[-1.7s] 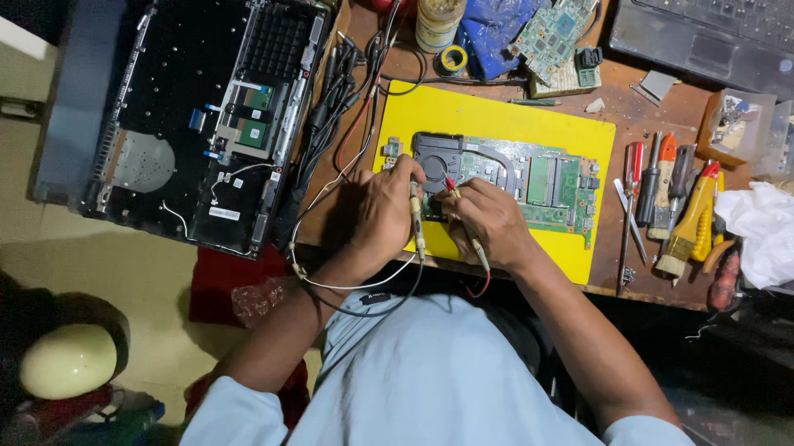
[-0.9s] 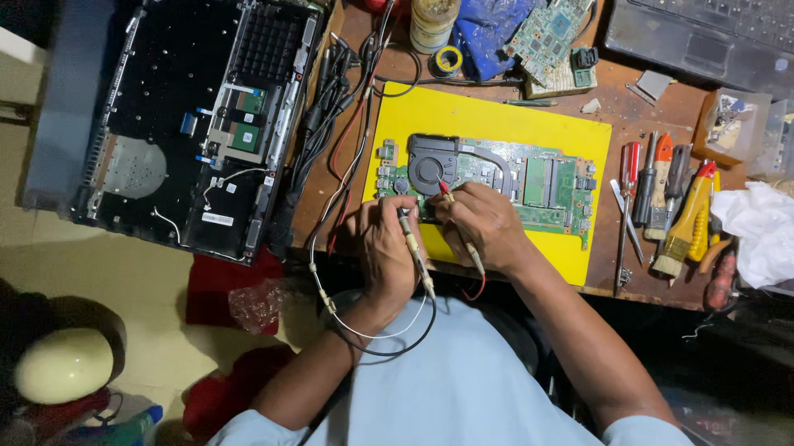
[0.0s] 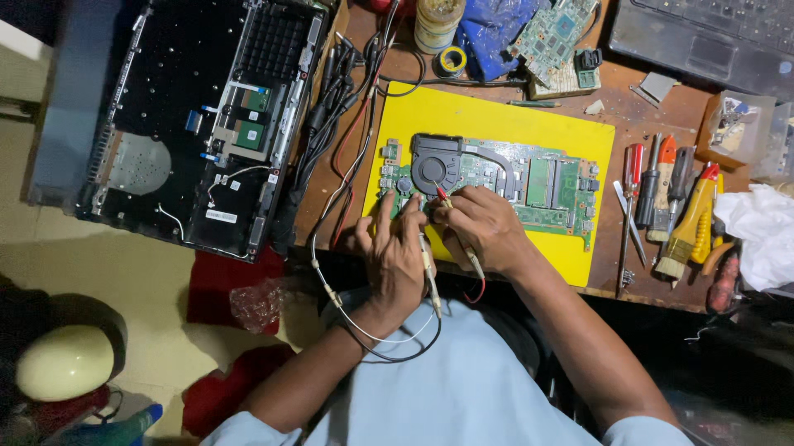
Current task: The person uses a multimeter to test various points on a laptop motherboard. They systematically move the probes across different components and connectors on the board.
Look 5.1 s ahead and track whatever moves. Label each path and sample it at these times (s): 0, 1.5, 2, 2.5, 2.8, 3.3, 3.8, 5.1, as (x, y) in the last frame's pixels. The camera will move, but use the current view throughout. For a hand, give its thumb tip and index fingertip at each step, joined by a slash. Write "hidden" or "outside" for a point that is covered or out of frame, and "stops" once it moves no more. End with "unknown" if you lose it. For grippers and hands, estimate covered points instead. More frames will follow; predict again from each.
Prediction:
black-lead multimeter probe: (428, 266) (397, 238) (402, 234) (399, 231) (400, 233) (409, 231) (384, 242) (344, 217)
red-lead multimeter probe: (462, 232) (498, 204) (529, 223) (531, 222) (516, 226) (489, 229) (442, 209) (495, 249)
left hand: (420, 234)/(425, 225) (397, 201)/(408, 197) (408, 190)/(416, 192) (408, 196)/(417, 192) (413, 198)/(417, 195) (420, 194)/(417, 195) (381, 196)/(379, 207) (377, 179)/(382, 191)
right hand: (448, 227)/(440, 222) (470, 195)/(469, 183) (505, 203)/(507, 200) (508, 202)/(510, 201) (489, 209)/(492, 206) (461, 223)/(465, 212) (424, 204)/(421, 204) (465, 233)/(470, 216)

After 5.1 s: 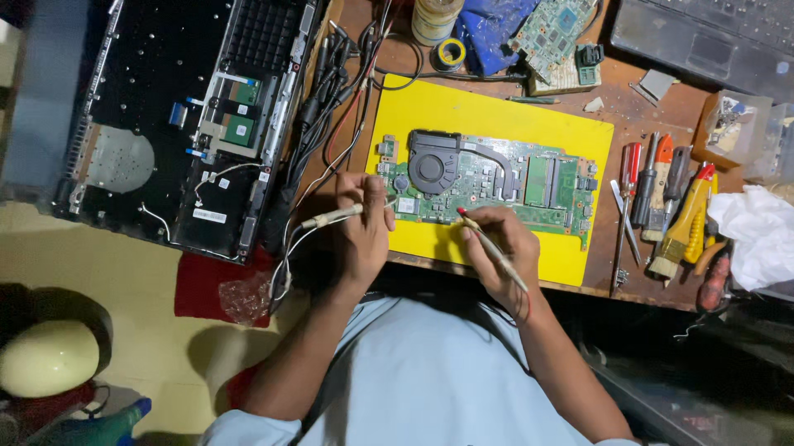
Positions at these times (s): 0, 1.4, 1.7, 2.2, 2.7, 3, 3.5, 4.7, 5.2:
black-lead multimeter probe: (337, 216) (352, 248) (358, 249) (357, 252) (358, 251) (361, 253) (366, 261) stops
red-lead multimeter probe: (491, 249) (468, 251) (458, 257) (453, 261) (442, 263) (427, 260) (426, 259) (469, 249) (464, 246)
left hand: (372, 176)/(377, 189) (373, 221)/(373, 222) (374, 222)/(375, 222) (375, 220)/(374, 223) (374, 220)/(373, 223) (375, 221)/(375, 222) stops
right hand: (461, 232)/(467, 215) (448, 229)/(452, 221) (445, 230)/(446, 226) (443, 231)/(443, 226) (432, 236)/(437, 226) (422, 235)/(436, 233) (417, 234)/(434, 235) (450, 222)/(455, 222) (440, 218)/(443, 213)

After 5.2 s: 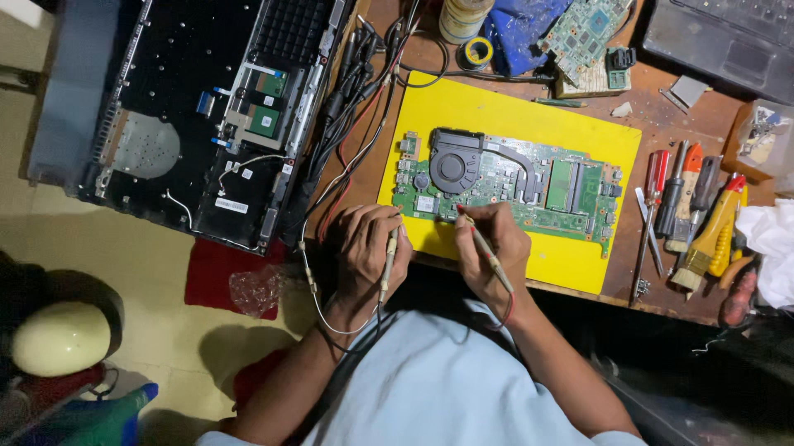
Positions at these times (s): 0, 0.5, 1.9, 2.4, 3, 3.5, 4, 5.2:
red-lead multimeter probe: (485, 249) (439, 233) (484, 256) (483, 254) (483, 254) (480, 257) (479, 257) (506, 220)
right hand: (462, 219)/(466, 214) (418, 205)/(421, 195) (460, 231)/(466, 227) (468, 229)/(471, 227) (465, 226)/(469, 225) (464, 228)/(471, 228) (463, 230)/(469, 227) (470, 206)/(469, 206)

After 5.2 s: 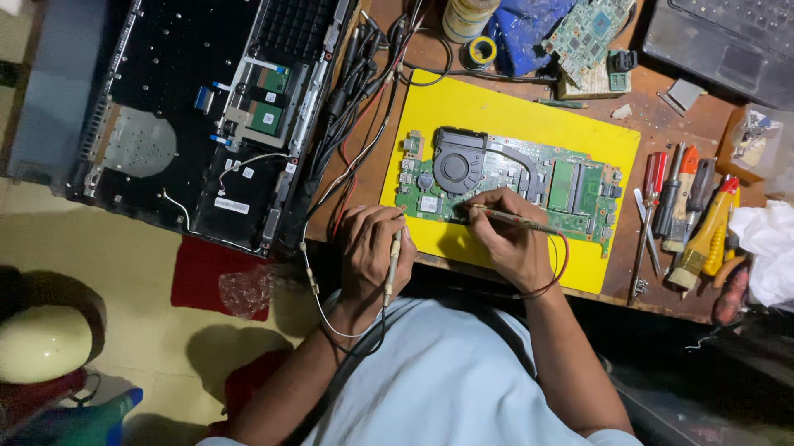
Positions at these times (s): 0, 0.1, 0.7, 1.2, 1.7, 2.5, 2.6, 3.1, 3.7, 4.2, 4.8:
black-lead multimeter probe: (393, 264) (393, 264) (392, 261) (370, 250) stops
red-lead multimeter probe: (511, 219) (510, 219) (512, 215) (537, 226) (521, 236) (518, 230) (518, 230) (519, 228) (519, 230) (511, 230) (509, 231)
right hand: (475, 206)/(473, 205) (474, 204)/(471, 203) (472, 206)/(471, 207) (493, 208)/(490, 203) (486, 216)/(483, 213) (483, 206)/(480, 201) (484, 207)/(481, 202) (485, 208)/(481, 202) (484, 208)/(480, 203) (477, 209)/(472, 203) (475, 212)/(471, 202)

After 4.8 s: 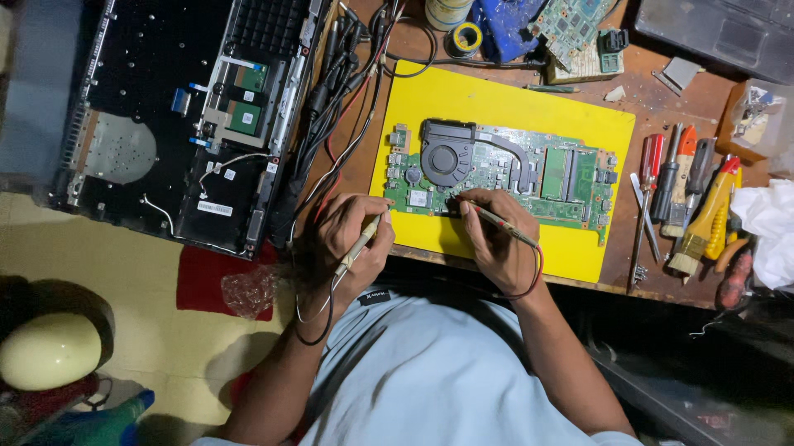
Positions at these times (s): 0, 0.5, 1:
red-lead multimeter probe: (499, 223) (536, 219) (529, 233)
right hand: (463, 205)/(459, 195) (503, 194)/(495, 190) (487, 211)/(484, 209)

